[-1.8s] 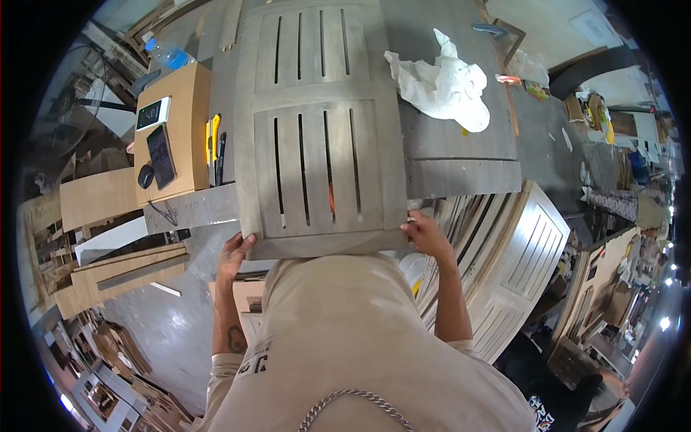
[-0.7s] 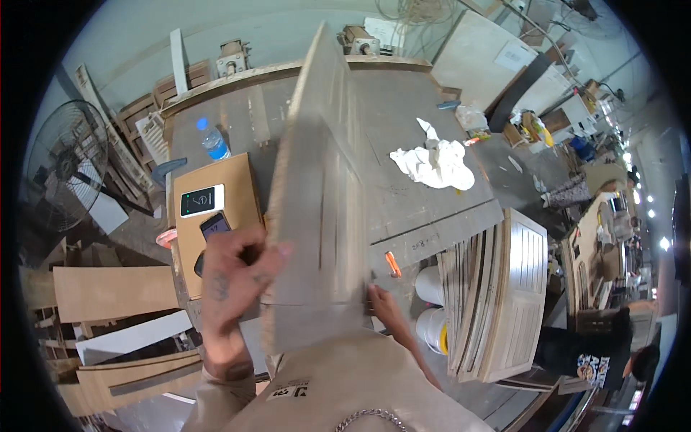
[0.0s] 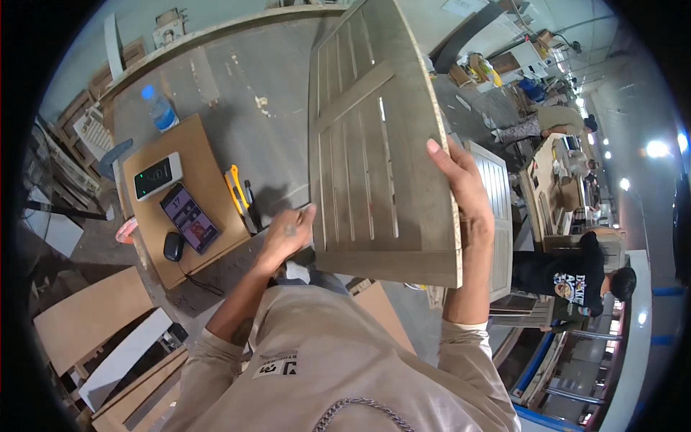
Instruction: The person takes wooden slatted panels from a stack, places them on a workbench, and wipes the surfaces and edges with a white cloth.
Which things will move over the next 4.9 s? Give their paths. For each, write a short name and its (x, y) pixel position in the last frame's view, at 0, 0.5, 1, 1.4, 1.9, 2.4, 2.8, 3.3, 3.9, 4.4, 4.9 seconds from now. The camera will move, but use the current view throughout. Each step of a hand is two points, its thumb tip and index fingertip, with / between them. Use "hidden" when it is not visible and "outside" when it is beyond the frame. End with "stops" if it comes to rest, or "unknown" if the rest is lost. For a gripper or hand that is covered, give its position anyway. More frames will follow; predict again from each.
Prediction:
slatted wooden panel: (373, 140) (396, 161) (476, 242) (412, 398) (350, 415) (355, 410) (366, 400) (366, 400) (366, 400) hidden hidden
slatted wooden panel: hidden hidden hidden hidden hidden hidden hidden (499, 233) (491, 223) (479, 220) (476, 213)
small dark sanding piece: hidden hidden hidden hidden hidden hidden hidden hidden hidden (469, 262) (486, 273)
left hand: (318, 212)/(308, 233) (311, 236)/(323, 250) (317, 244)/(330, 251) (390, 327)/(369, 314) (362, 373)/(351, 359) (366, 378)/(361, 365) (314, 325)/(315, 320) (313, 264)/(301, 261) (401, 250)/(390, 253) (450, 227)/(443, 236) (460, 219)/(449, 227)
right hand: (435, 143)/(424, 137) (422, 160)/(427, 168) (444, 385)/(448, 367) (353, 421)/(344, 416) (296, 412)/(286, 405) (308, 408)/(298, 401) (287, 373)/(281, 371) (327, 348)/(327, 347) (463, 276)/(478, 274) (466, 266)/(472, 264) (484, 268)/(486, 276)

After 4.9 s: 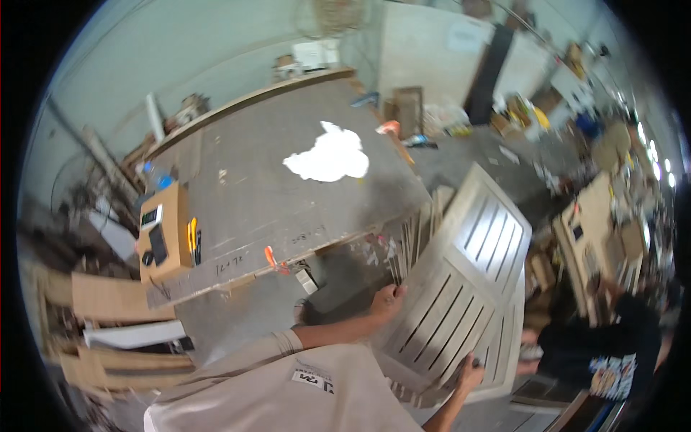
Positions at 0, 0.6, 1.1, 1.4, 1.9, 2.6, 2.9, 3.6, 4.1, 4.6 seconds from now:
slatted wooden panel: (462, 281) (358, 177) (255, 168) (247, 169) stops
white cloth: (329, 157) (329, 157) (329, 157) (329, 157) (329, 157) (329, 157) (329, 157) (288, 146) (227, 143) (223, 154)
small dark sanding piece: (475, 362) hidden hidden hidden (304, 182) (296, 184) (296, 189) hidden hidden hidden
left hand: (404, 286)/(396, 296) (289, 217)/(293, 235) (215, 210)/(222, 224) (211, 212)/(214, 217) (227, 228)/(211, 220) (224, 231)/(208, 224) (226, 231)/(212, 224) (221, 194)/(209, 189) (219, 195)/(209, 190) (224, 199)/(211, 191)
right hand: (470, 355)/(477, 365) (431, 229)/(443, 246) (308, 166)/(323, 172) (297, 181)/(313, 178) (297, 191)/(310, 173) (291, 194)/(302, 174) (293, 193)/(301, 180) (274, 164)/(278, 159) (240, 133)/(242, 125) (218, 184)/(216, 174)

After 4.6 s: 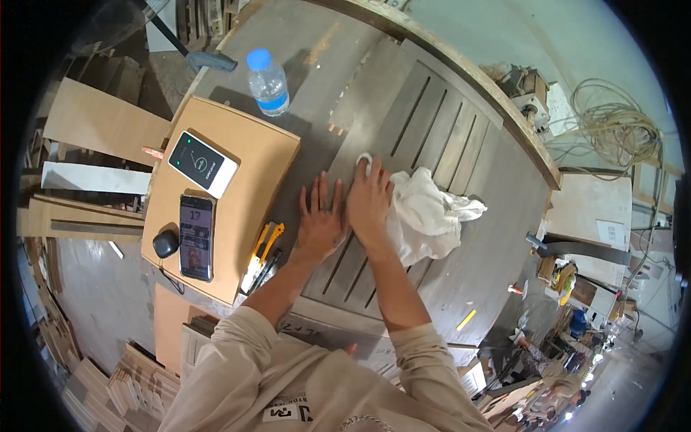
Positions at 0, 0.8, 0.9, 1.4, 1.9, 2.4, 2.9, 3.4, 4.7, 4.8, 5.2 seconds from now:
white cloth: (423, 214) (423, 216) (427, 211) (439, 226) (489, 290) (485, 279) stops
right hand: (358, 184)/(367, 164) (358, 179)/(368, 162) (359, 174)/(370, 157) (377, 200)/(382, 193) (480, 262)/(485, 265) (465, 178)/(481, 176) (470, 174)/(482, 167) (468, 178)/(485, 173) stops

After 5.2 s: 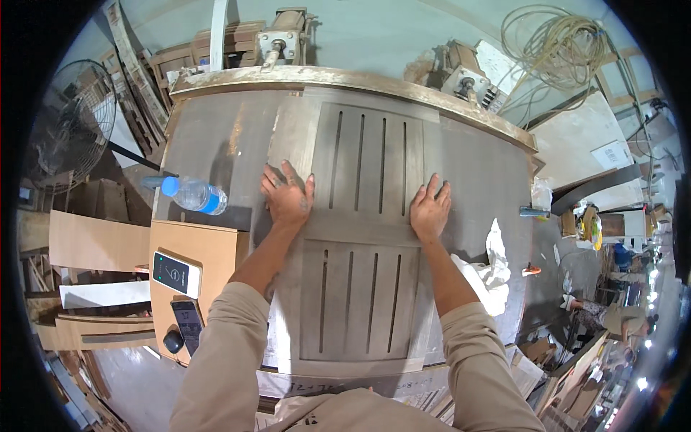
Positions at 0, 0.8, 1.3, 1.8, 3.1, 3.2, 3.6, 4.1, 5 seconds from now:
slatted wooden panel: (358, 230) (358, 230) (363, 227) (351, 277) (442, 326) (441, 336) outside outside outside
left hand: (310, 179)/(284, 162) (317, 300)/(289, 276) (274, 316)/(269, 314) (255, 397)/(226, 409) (373, 317)/(370, 322) (362, 312)/(360, 322) (367, 349)/(368, 362) outside outside
right hand: (425, 188)/(439, 176) (417, 363)/(434, 348) (419, 343)/(432, 329) (379, 375)/(389, 363) outside/(465, 419) outside/(449, 423) outside outside (229, 428)/(227, 420)

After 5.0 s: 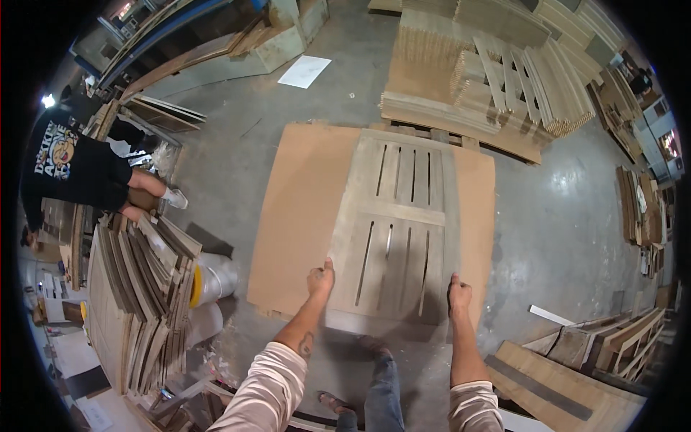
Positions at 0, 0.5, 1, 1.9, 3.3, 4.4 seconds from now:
slatted wooden panel: (397, 221) (366, 228) (366, 228) (366, 228) hidden hidden
slatted wooden panel: (106, 319) (106, 319) (106, 319) (113, 328) outside outside
left hand: (328, 260)/(321, 273) (318, 386)/(315, 393) outside (189, 422)/(199, 419) outside outside
right hand: (455, 276)/(453, 288) (401, 368)/(404, 366) (350, 368)/(358, 369) (137, 337)/(128, 328) (149, 430)/(154, 424) outside

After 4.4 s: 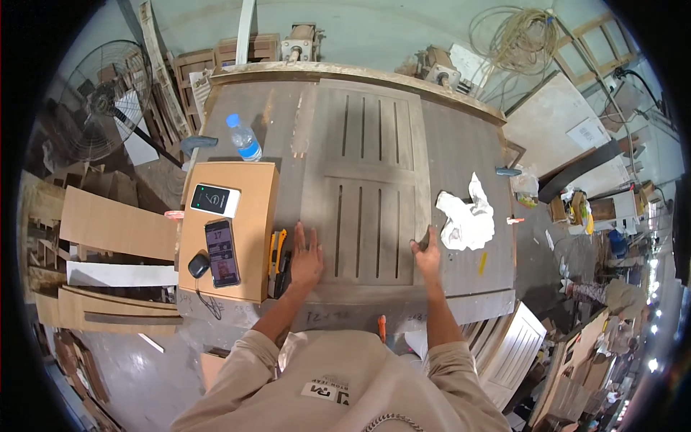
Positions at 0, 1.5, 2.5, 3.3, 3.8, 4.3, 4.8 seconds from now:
slatted wooden panel: (369, 184) (369, 185) (369, 185) (369, 185) (369, 185) (372, 183) (358, 204)
small dark sanding piece: (423, 242) hidden hidden hidden (425, 287) hidden hidden
left hand: (318, 249)/(310, 230) (330, 151)/(305, 140) (329, 150)/(304, 139) (322, 263)/(302, 250) (318, 258)/(324, 252) (309, 261)/(294, 260) (282, 278)/(263, 291)
right hand: (414, 246)/(432, 229) (419, 171)/(430, 159) (416, 169)/(427, 158) (420, 264)/(433, 251) (421, 289)/(435, 278) (421, 278)/(437, 272) (394, 321)/(407, 312)

